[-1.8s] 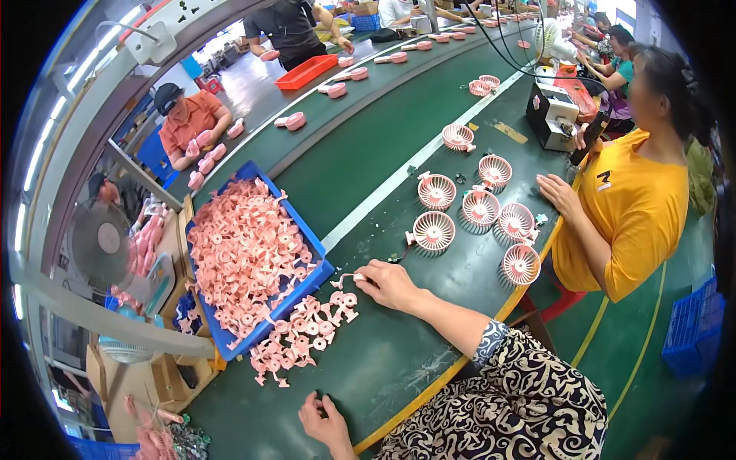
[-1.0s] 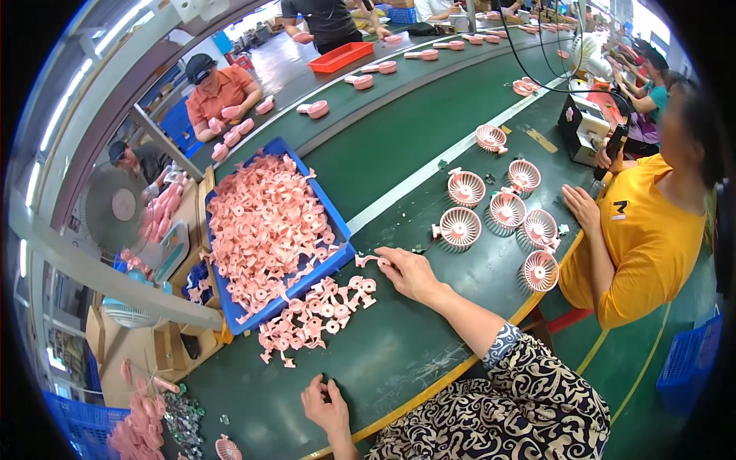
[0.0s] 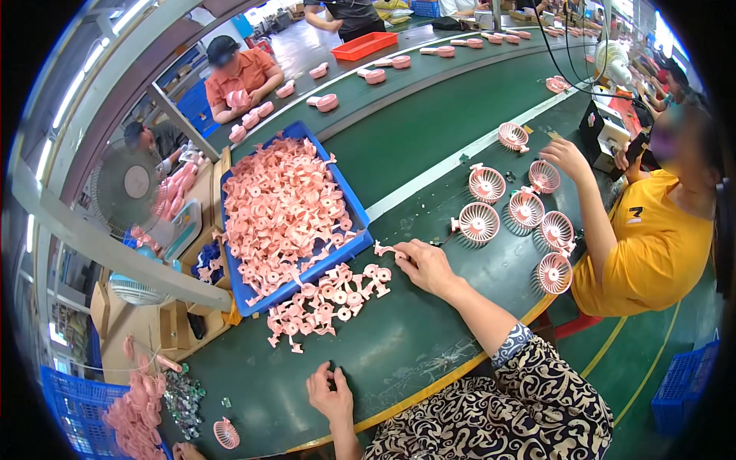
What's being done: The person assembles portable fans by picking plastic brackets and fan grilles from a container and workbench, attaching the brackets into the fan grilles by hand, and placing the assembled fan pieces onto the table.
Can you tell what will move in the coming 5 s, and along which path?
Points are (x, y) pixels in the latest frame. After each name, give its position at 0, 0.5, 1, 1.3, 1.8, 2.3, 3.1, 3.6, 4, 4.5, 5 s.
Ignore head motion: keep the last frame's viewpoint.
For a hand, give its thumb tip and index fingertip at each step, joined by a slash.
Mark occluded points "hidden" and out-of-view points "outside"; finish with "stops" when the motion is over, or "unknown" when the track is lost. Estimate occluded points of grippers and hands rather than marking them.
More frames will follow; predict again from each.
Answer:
pink round fan grille: (227, 434) (227, 434) (227, 434) (227, 434) (227, 434) (227, 434) (227, 434) (227, 434) (227, 434) (255, 416) (316, 385)
pink round fan grille: hidden hidden hidden hidden hidden hidden (227, 435) (227, 435) (227, 435) (245, 426) (279, 407)
pink plastic bracket: (389, 250) (389, 250) (388, 249) (388, 250) (388, 251) (388, 250) (388, 249) (390, 248) (403, 237) (416, 245) (414, 261)
left hand: (337, 371)/(329, 365) (338, 371)/(329, 364) (338, 371)/(329, 364) (337, 371)/(329, 364) (338, 372)/(329, 365) (337, 372)/(328, 365) (336, 371)/(328, 365) (344, 368)/(335, 363) (265, 401)/(256, 398) (273, 411)/(255, 414) (344, 398)/(329, 388)
right hand: (399, 259)/(397, 250) (399, 259)/(397, 250) (400, 259)/(398, 248) (400, 259)/(398, 248) (399, 260)/(398, 249) (398, 260)/(396, 248) (399, 262)/(396, 249) (405, 255)/(402, 246) (410, 242)/(407, 228) (423, 251)/(420, 240) (421, 268)/(417, 253)

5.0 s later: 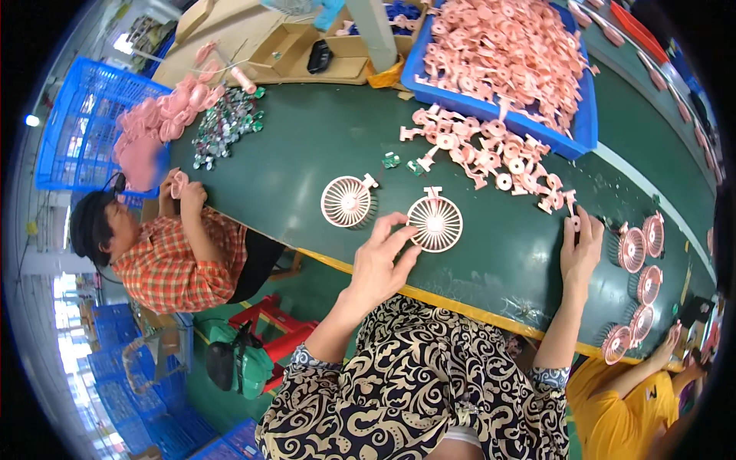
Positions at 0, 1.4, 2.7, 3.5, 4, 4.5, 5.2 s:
pink round fan grille: (435, 223) (503, 257) (489, 254) (613, 253) stops
pink round fan grille: (346, 201) (346, 201) (346, 201) (346, 201) (445, 243) (467, 256) (466, 260)
pink plastic bracket: hidden hidden hidden (549, 198) (545, 198) (531, 246) (529, 248)
left hand: (416, 250)/(415, 229) (460, 243)/(460, 238) (463, 239)/(457, 219) (323, 195)/(314, 177) (434, 283)/(441, 261) (425, 252)/(429, 232) (430, 241)/(429, 233)
right hand: (572, 221)/(580, 207) (573, 224)/(582, 213) (468, 263)/(480, 250) (548, 204)/(558, 200) (551, 197)/(557, 187) (538, 250)/(554, 231) (531, 255)/(543, 237)

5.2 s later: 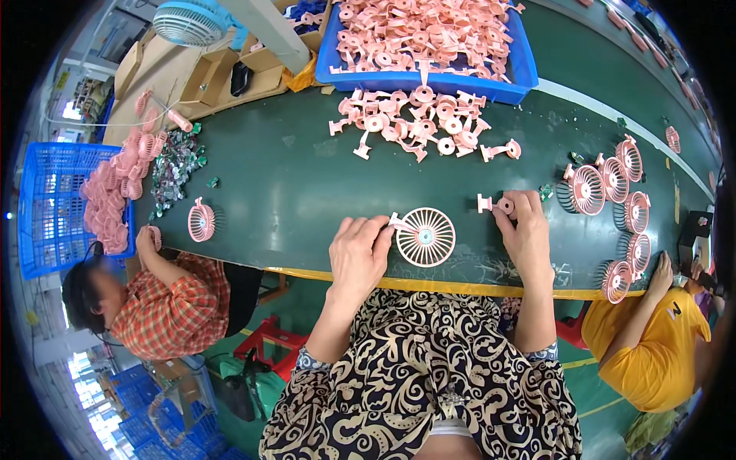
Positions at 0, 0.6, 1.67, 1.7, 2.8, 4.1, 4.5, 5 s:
pink round fan grille: (425, 237) (427, 240) (471, 221) (488, 215) (597, 190) stops
pink round fan grille: (201, 222) (201, 222) (201, 222) (201, 222) (345, 220) (416, 224) (423, 229) (426, 230)
pink round fan grille: hidden hidden (200, 229) (200, 229) (284, 203) stops
pink plastic bracket: (496, 206) (413, 239) hidden hidden hidden hidden hidden hidden
pink plastic bracket: (501, 151) (501, 151) (501, 151) (501, 151) (500, 160) (504, 165) (458, 194) (410, 231)
left hand: (387, 227)/(384, 219) (386, 237)/(385, 236) (365, 216)/(353, 198) (348, 211)/(335, 195) (325, 219)/(301, 198) (378, 227)/(372, 214) (381, 229)/(379, 228) (385, 229)/(382, 229)
right hand: (499, 212)/(507, 192) (424, 250)/(430, 234) (463, 253)/(472, 222) (480, 241)/(492, 214) (495, 174)/(502, 154) (501, 175)/(511, 161) (464, 209)/(473, 192) (425, 237)/(429, 229)

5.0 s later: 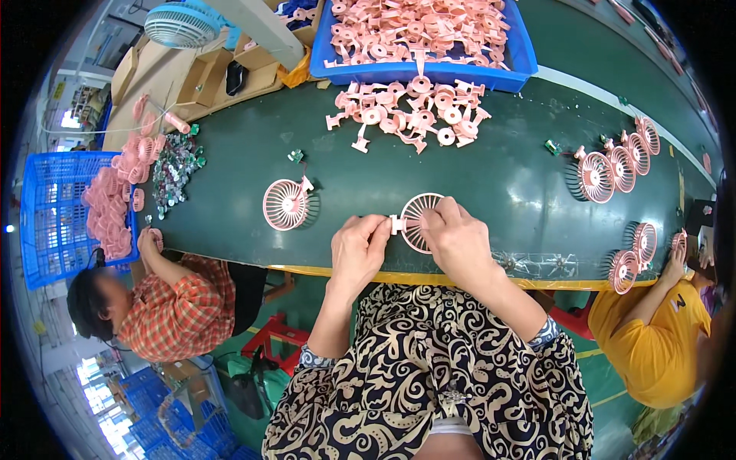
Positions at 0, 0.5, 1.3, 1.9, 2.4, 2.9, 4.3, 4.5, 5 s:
pink round fan grille: (427, 223) (428, 220) (571, 174) stops
pink round fan grille: (285, 204) (285, 204) (296, 210) (408, 216) (411, 217) (414, 220) (427, 229) (428, 229) (419, 228)
pink plastic bracket: hidden hidden (464, 129) (482, 176) (477, 193) (480, 196) (409, 228) (409, 228) hidden
left hand: (385, 223)/(382, 223) (401, 213)/(383, 192) (298, 209)/(294, 199) (379, 224)/(383, 213) (374, 212)/(372, 197) (377, 219)/(372, 212) (407, 226)/(397, 212) (404, 222)/(397, 205) (401, 223)/(383, 198)
right hand: (426, 230)/(430, 221) (420, 242)/(427, 220) (468, 135)/(489, 122) (484, 196)/(488, 177) (486, 199)/(489, 192) (487, 206)/(495, 187) (428, 234)/(434, 231) (429, 232)/(434, 229) (433, 238)/(433, 229)

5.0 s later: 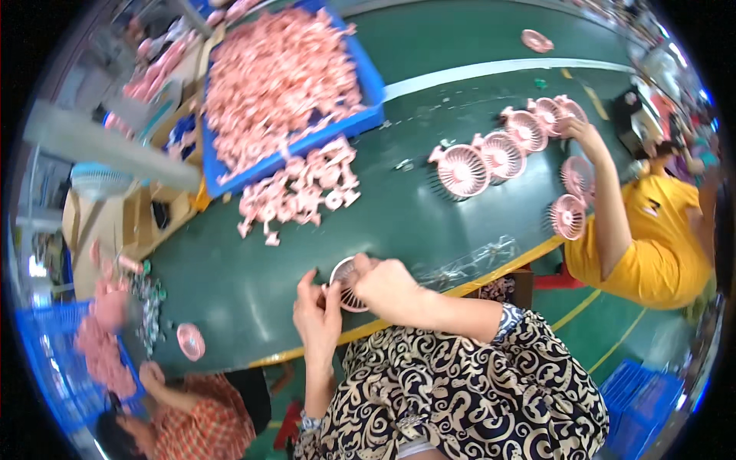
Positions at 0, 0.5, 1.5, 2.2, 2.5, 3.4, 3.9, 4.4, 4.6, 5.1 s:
pink round fan grille: (353, 284) (473, 160) (502, 143) stops
pink round fan grille: (191, 342) (191, 342) (191, 348) (326, 273) (323, 275) (360, 272) stops
pink plastic bracket: hidden hidden hidden (347, 168) (377, 165) (410, 227) (347, 274) (345, 280) (347, 279) hidden
left hand: (337, 286)/(315, 271) (333, 282)/(312, 262) (196, 344)/(189, 344) (325, 312)/(314, 286) (304, 302)/(288, 279) (328, 291)/(325, 287) (327, 290)/(324, 287) (326, 290)/(325, 287) (325, 285)/(324, 286) (339, 273)/(310, 260)
right hand: (370, 287)/(367, 279) (470, 165)/(476, 162) (408, 217)/(407, 208) (345, 172)/(349, 162) (377, 184)/(373, 165) (420, 237)/(418, 219) (365, 276)/(360, 261) (362, 278)/(358, 268) (361, 277)/(361, 268) (357, 286)/(356, 270)

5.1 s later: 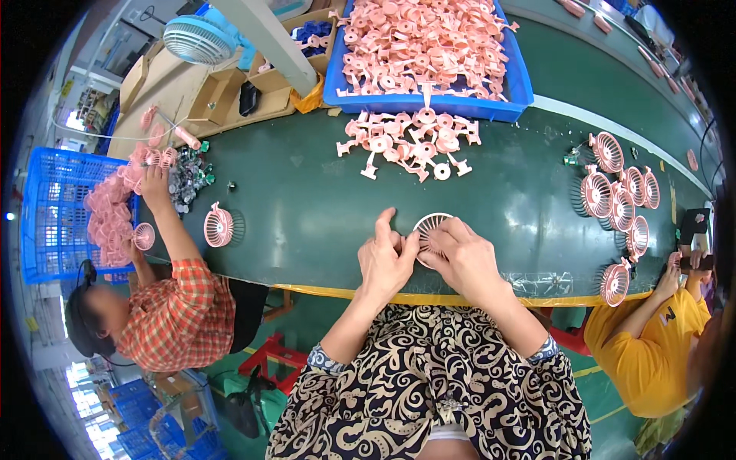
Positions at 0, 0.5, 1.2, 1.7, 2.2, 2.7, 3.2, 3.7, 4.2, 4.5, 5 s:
pink round fan grille: (436, 239) (551, 202) (561, 194) stops
pink round fan grille: (219, 227) (217, 224) (352, 229) (394, 230) (407, 242) (406, 245) (416, 259) (552, 236) (596, 230) stops
pink plastic bracket: hidden hidden (451, 214) (479, 239) (430, 247) (393, 249) hidden hidden hidden hidden hidden
small bunch of pink plastic brackets: hidden hidden (433, 205) (433, 205) (433, 205) (433, 205) (433, 205) (440, 203) (471, 168) (457, 150) (467, 159)
left hand: (416, 234)/(392, 209) (243, 218)/(220, 218) (390, 271)/(375, 235) (357, 231)/(358, 209) (369, 252)/(369, 246) (370, 251)/(372, 253) (394, 257)/(382, 240) (443, 229)/(439, 195) (472, 190)/(472, 161) (463, 179)/(467, 153) (452, 178)/(460, 156)
right hand: (429, 254)/(435, 239) (503, 215)/(513, 200) (452, 226)/(455, 218) (484, 239)/(492, 223) (434, 254)/(439, 234) (407, 252)/(412, 243) (404, 282)/(417, 259) (530, 252)/(551, 238) (514, 203)/(524, 195) (470, 175)/(478, 164) (458, 170)/(465, 155)

